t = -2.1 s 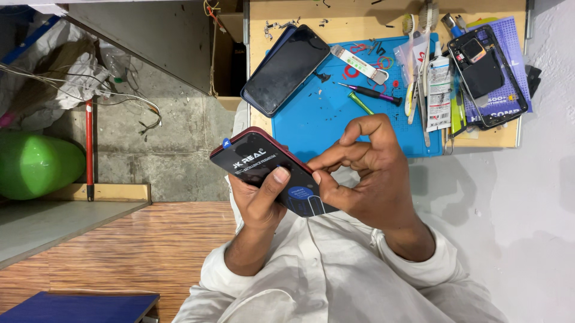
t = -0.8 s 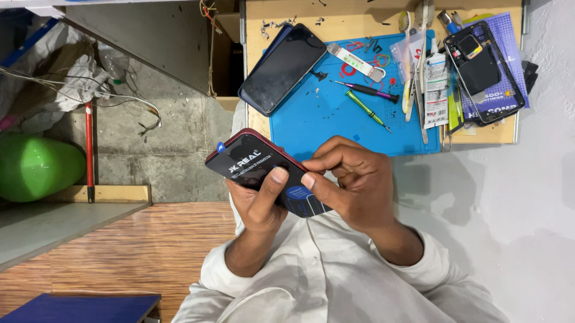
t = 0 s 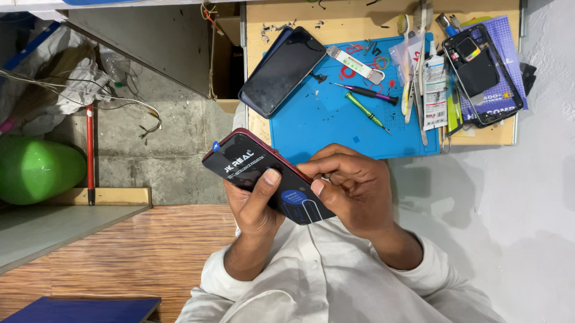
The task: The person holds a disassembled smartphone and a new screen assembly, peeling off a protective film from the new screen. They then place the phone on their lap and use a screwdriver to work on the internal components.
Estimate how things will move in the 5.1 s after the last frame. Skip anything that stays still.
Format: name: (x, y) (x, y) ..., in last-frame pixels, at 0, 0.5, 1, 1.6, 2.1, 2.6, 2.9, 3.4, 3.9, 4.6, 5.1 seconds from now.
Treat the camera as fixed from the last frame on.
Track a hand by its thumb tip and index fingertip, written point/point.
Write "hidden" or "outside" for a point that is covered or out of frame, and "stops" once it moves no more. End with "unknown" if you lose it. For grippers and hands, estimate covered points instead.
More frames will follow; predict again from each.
red-framed smartphone with new screen and open back: (269, 177) (269, 179) (270, 180) (265, 181) (264, 183) (261, 188) (260, 186) (259, 187) (248, 184) (244, 185) (242, 183)
left hand: (272, 172)/(263, 154) (279, 173)/(270, 155) (276, 174)/(267, 144) (270, 174)/(260, 145) (268, 176)/(260, 144) (248, 206)/(278, 164) (244, 203)/(270, 167) (244, 202)/(267, 168) (224, 199)/(250, 159) (217, 201)/(242, 157) (211, 203)/(244, 153)
right hand: (313, 181)/(304, 169) (302, 180)/(310, 174) (302, 192)/(306, 170) (305, 178)/(303, 170) (302, 177)/(307, 177) (302, 178)/(299, 176) (308, 185)/(303, 173) (302, 184)/(307, 185) (309, 192)/(304, 173) (284, 255)/(307, 172) (281, 225)/(300, 172)

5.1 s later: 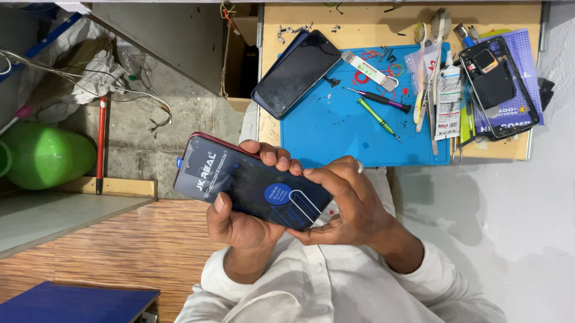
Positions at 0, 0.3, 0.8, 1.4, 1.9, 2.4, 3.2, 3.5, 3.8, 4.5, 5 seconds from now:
red-framed smartphone with new screen and open back: (252, 182) (254, 179) (250, 176) (254, 175) (248, 179) (249, 176) (258, 169) (255, 171) (256, 174) (258, 173) (262, 168)
left hand: (221, 200)/(256, 152) (220, 192)/(256, 148) (262, 184)/(268, 143) (276, 181)/(271, 149) (275, 186)/(268, 155) (274, 181)/(268, 149) (278, 171)/(272, 137) (276, 176)/(268, 140) (278, 179)/(271, 144) (276, 180)/(272, 148) (283, 179)/(285, 146)
right hand: (288, 226)/(310, 174) (288, 221)/(310, 171) (286, 230)/(320, 160) (314, 187)/(321, 170) (315, 182)/(312, 170) (297, 200)/(310, 162) (291, 213)/(315, 162) (286, 214)/(311, 164) (288, 219)/(308, 167) (290, 219)/(305, 168) (300, 239)/(321, 161)

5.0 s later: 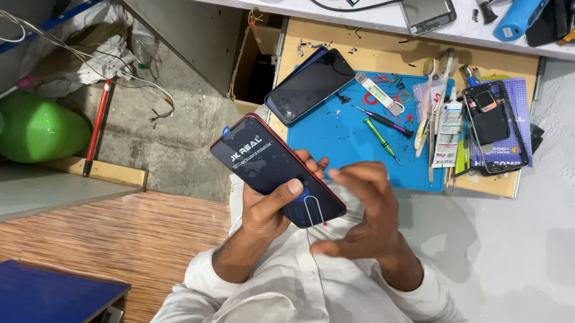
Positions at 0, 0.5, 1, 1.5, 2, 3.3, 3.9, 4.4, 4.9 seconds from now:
red-framed smartphone with new screen and open back: (278, 171) (280, 178) (285, 182) (289, 182) (294, 182) (315, 218) (314, 224) (338, 183) (331, 162)
left hand: (297, 184)/(301, 153) (304, 191)/(296, 153) (311, 199)/(305, 163) (315, 196)/(305, 148) (314, 199)/(310, 153) (315, 223)/(338, 196) (314, 230)/(343, 196) (331, 184)/(342, 159) (325, 154)/(331, 132)
right hand: (306, 244)/(336, 171) (310, 178)/(310, 161) (315, 182)/(318, 171) (309, 174)/(310, 154) (314, 173)/(317, 164) (341, 169)/(330, 162) (338, 199)/(329, 167) (363, 162)/(372, 136) (366, 139)/(370, 132)

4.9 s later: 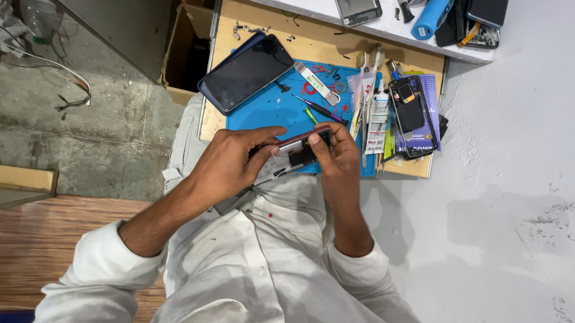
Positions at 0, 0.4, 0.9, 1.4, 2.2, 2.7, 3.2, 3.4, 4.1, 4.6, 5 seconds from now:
red-framed smartphone with new screen and open back: (281, 159) (294, 193) (296, 196) (305, 191) (310, 190) (310, 188) (315, 179) (316, 178) (320, 165) (313, 161) (299, 164)
left hand: (277, 150)/(282, 128) (280, 169)/(291, 152) (265, 175)/(291, 151) (240, 177)/(284, 148) (247, 181)/(281, 142) (250, 174)/(277, 139) (232, 168)/(263, 126) (237, 172)/(263, 124) (247, 192)/(262, 125) (245, 182)/(251, 118) (257, 176)/(262, 133)
right hand: (313, 137)/(316, 131) (335, 163)/(335, 153) (344, 162)/(340, 153) (364, 160)/(360, 149) (372, 161)/(367, 153) (370, 163)/(368, 156) (378, 156)/(374, 143) (376, 154)/(372, 147) (376, 143)/(375, 132) (370, 150)/(365, 122) (364, 139)/(352, 108)

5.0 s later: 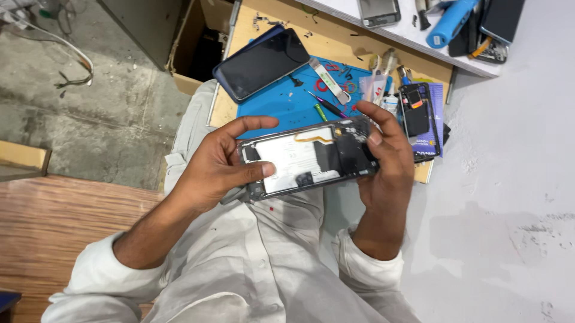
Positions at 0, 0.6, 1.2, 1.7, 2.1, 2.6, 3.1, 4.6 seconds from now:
red-framed smartphone with new screen and open back: (308, 159) (300, 147) (301, 179) (301, 184) (309, 187) (315, 194) (313, 202) (289, 154)
left hand: (267, 168)/(273, 126) (276, 176)/(270, 137) (273, 145)/(281, 132) (277, 153)/(283, 142) (294, 166)/(301, 145) (303, 166)/(297, 147) (307, 180)/(311, 170) (259, 166)/(266, 161)
right hand: (374, 137)/(363, 107) (327, 151)/(343, 117) (322, 170)/(332, 134) (319, 176)/(331, 141) (320, 151)/(301, 136) (304, 155)/(283, 155) (308, 178)/(284, 198) (306, 163)/(304, 157)

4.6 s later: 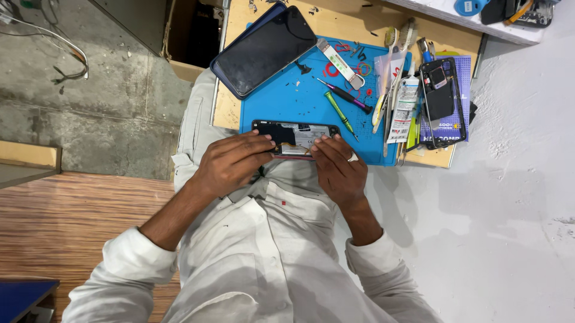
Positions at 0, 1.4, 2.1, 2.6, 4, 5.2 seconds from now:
left hand: (263, 158)/(271, 153) (266, 164)/(266, 156) (292, 106)/(295, 102) (298, 110)/(293, 106) (265, 160)/(270, 119) (259, 174)/(248, 172)
right hand: (314, 151)/(312, 145) (313, 106)/(316, 104) (307, 107)/(310, 101) (314, 115)/(317, 107) (320, 94)/(320, 89) (329, 143)/(334, 141)

